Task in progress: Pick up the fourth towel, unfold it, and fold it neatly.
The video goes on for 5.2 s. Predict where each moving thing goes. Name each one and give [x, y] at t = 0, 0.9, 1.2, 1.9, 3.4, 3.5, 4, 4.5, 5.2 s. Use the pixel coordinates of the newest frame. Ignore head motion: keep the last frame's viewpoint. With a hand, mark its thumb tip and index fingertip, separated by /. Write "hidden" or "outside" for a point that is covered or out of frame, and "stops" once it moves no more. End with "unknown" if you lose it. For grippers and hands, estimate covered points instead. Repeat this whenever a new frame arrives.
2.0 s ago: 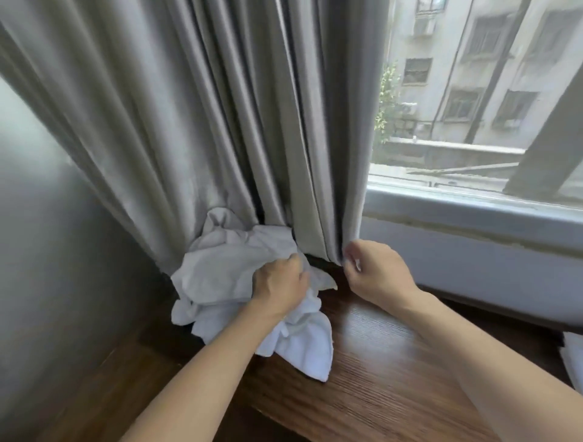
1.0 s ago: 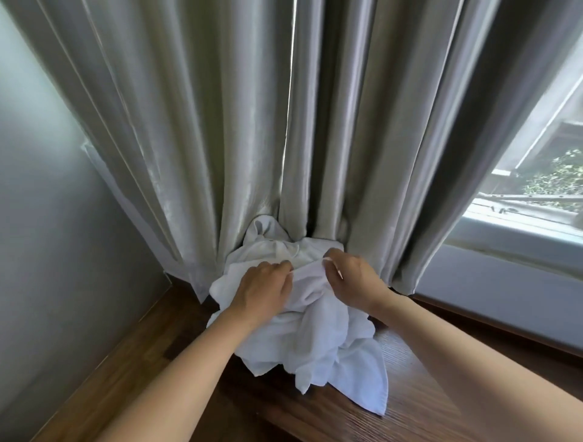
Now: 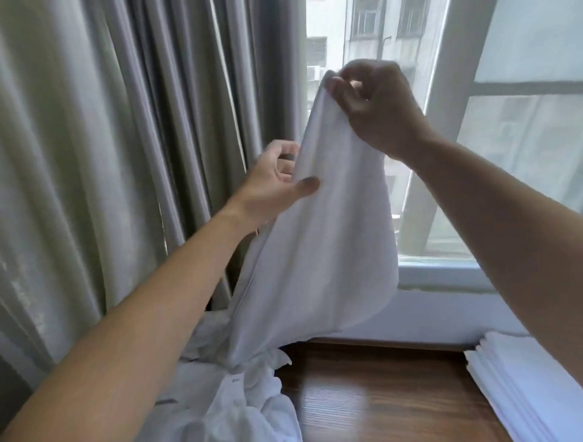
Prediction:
white hand towel: [323, 242] [423, 257] [403, 276] [436, 244] [384, 434] [379, 427] [375, 423] [376, 420] [384, 413]
left hand: [319, 186]/[303, 158] [379, 100]/[381, 117] [347, 120]/[352, 143] [343, 145]/[338, 153] [314, 363]/[308, 376] [320, 354]/[312, 370] [323, 363]/[319, 373] [321, 362]/[321, 368] [318, 353]/[318, 347]
right hand: [328, 73]/[331, 102] [471, 246]/[459, 250] [481, 198]/[493, 200] [527, 152]/[531, 160] [429, 374]/[430, 382] [420, 370]/[420, 376] [401, 375]/[403, 380] [415, 367]/[413, 365] [446, 362]/[445, 358]

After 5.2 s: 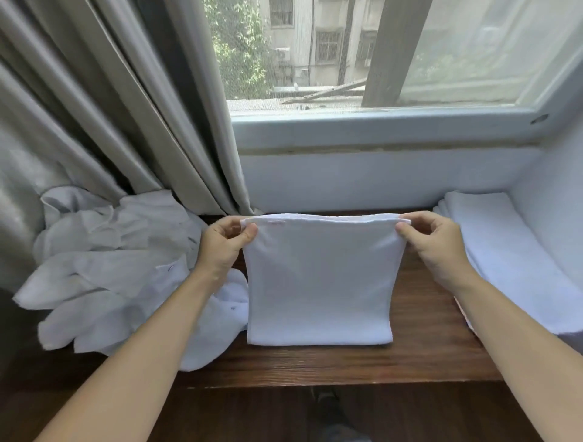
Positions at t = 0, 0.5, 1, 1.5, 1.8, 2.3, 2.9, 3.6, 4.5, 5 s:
white hand towel: [321, 280] [328, 210] [325, 298] [323, 305] [322, 286] [321, 286] [321, 281] [320, 283] [321, 285] [328, 271]
left hand: [255, 228]/[254, 221] [250, 171]/[247, 171] [259, 326]/[260, 328] [257, 309]/[257, 314] [266, 252]/[263, 250] [260, 267]/[261, 276] [257, 264]/[255, 271] [312, 291]/[300, 259] [271, 267]/[267, 259] [264, 260]/[267, 251]
right hand: [398, 223]/[397, 220] [419, 166]/[421, 161] [404, 329]/[401, 329] [396, 312]/[392, 312] [377, 256]/[376, 253] [373, 262]/[378, 276] [378, 257]/[379, 267] [339, 284]/[338, 260] [368, 272]/[367, 259] [397, 265]/[394, 261]

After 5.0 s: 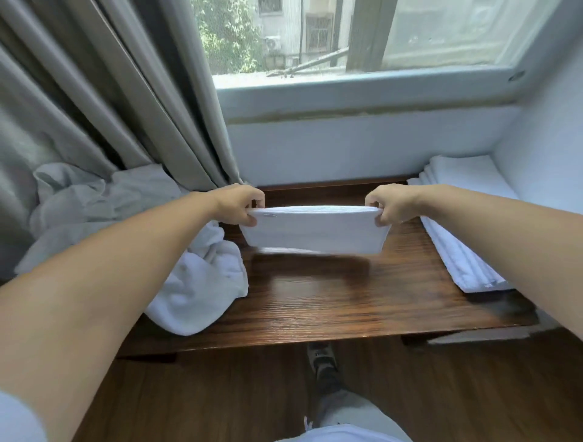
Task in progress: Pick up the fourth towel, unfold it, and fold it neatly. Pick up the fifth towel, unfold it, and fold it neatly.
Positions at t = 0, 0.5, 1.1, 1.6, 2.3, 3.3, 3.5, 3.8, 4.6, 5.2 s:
white hand towel: [316, 230] [356, 219] [481, 194] [503, 216] [499, 206] stops
white hand towel: [191, 292] [191, 292] hidden hidden hidden hidden hidden hidden [184, 273] [115, 235]
left hand: [254, 223]/[257, 214] [281, 184]/[283, 183] [438, 130]/[427, 131] [482, 162]/[480, 154] [499, 207]/[492, 181] [502, 207]/[502, 176] [493, 201]/[493, 170] [427, 163]/[420, 155] [144, 236]/[135, 243] [22, 146]/[5, 124]
right hand: [382, 221]/[379, 219] [448, 230]/[455, 232] [558, 229]/[560, 239] [547, 264]/[549, 256] [485, 211]/[504, 199] [487, 221]/[502, 198] [487, 208]/[502, 188] [435, 160]/[430, 145] [202, 218]/[195, 212] [98, 186]/[113, 198]

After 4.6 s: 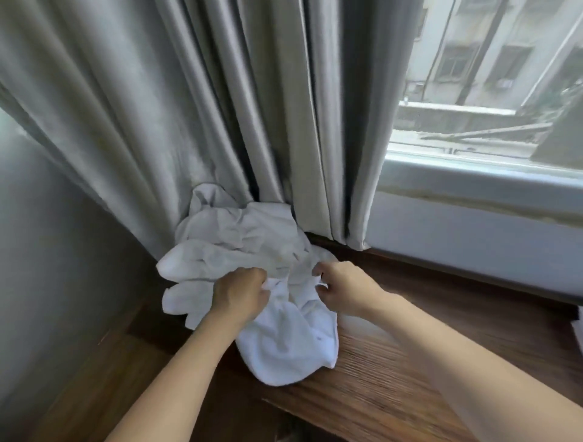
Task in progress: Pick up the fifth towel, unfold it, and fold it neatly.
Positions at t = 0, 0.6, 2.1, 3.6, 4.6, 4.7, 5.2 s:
white hand towel: [282, 324] [232, 282] [184, 214] outside [546, 222] [542, 213] outside
left hand: [264, 284]/[256, 290] [213, 205]/[207, 185] [131, 144]/[152, 148] outside outside outside outside
right hand: [322, 287]/[315, 274] [246, 234]/[254, 248] [214, 143]/[224, 171] outside outside outside unknown

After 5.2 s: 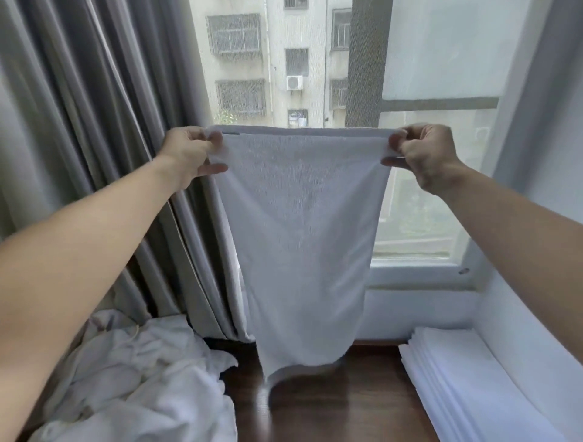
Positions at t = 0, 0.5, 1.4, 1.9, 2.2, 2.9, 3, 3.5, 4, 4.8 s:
white hand towel: [303, 242] [307, 296] outside [301, 429] [300, 427] [297, 417] [298, 405] [301, 345] outside [308, 418]
left hand: [223, 136]/[223, 142] [200, 225]/[209, 226] [230, 420]/[227, 432] [253, 365]/[252, 371] [256, 362]/[257, 367] [240, 353]/[239, 342] [239, 343]/[239, 337] [230, 327]/[229, 323] outside [254, 374]/[244, 373]
right hand: [389, 135]/[390, 142] [419, 221]/[418, 230] [374, 428]/outside [347, 362]/[348, 369] [342, 364]/[347, 367] [367, 359]/[365, 361] [372, 350]/[371, 354] [392, 332]/[388, 325] outside [362, 388]/[364, 385]

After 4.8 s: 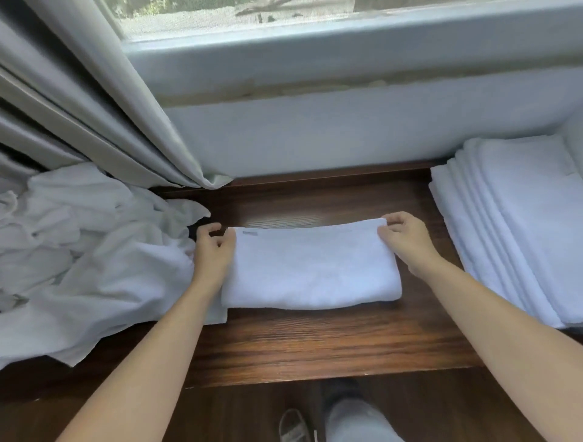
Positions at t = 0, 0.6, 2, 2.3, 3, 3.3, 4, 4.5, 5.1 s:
white hand towel: [310, 266] [307, 267] [309, 268] [311, 261] [373, 262] [457, 277] [567, 230] [570, 224] [570, 224]
left hand: [231, 228]/[218, 225] [230, 269]/[221, 267] [241, 249]/[231, 237] [215, 265]/[209, 251] [208, 173]/[219, 182] [357, 157]/[345, 164] outside/[568, 107] outside/[576, 138] [562, 191]/[556, 157]
right hand: [379, 228]/[381, 222] [378, 253]/[385, 266] [376, 251]/[378, 242] [409, 258]/[421, 253] outside outside outside outside [551, 226]/[571, 189]

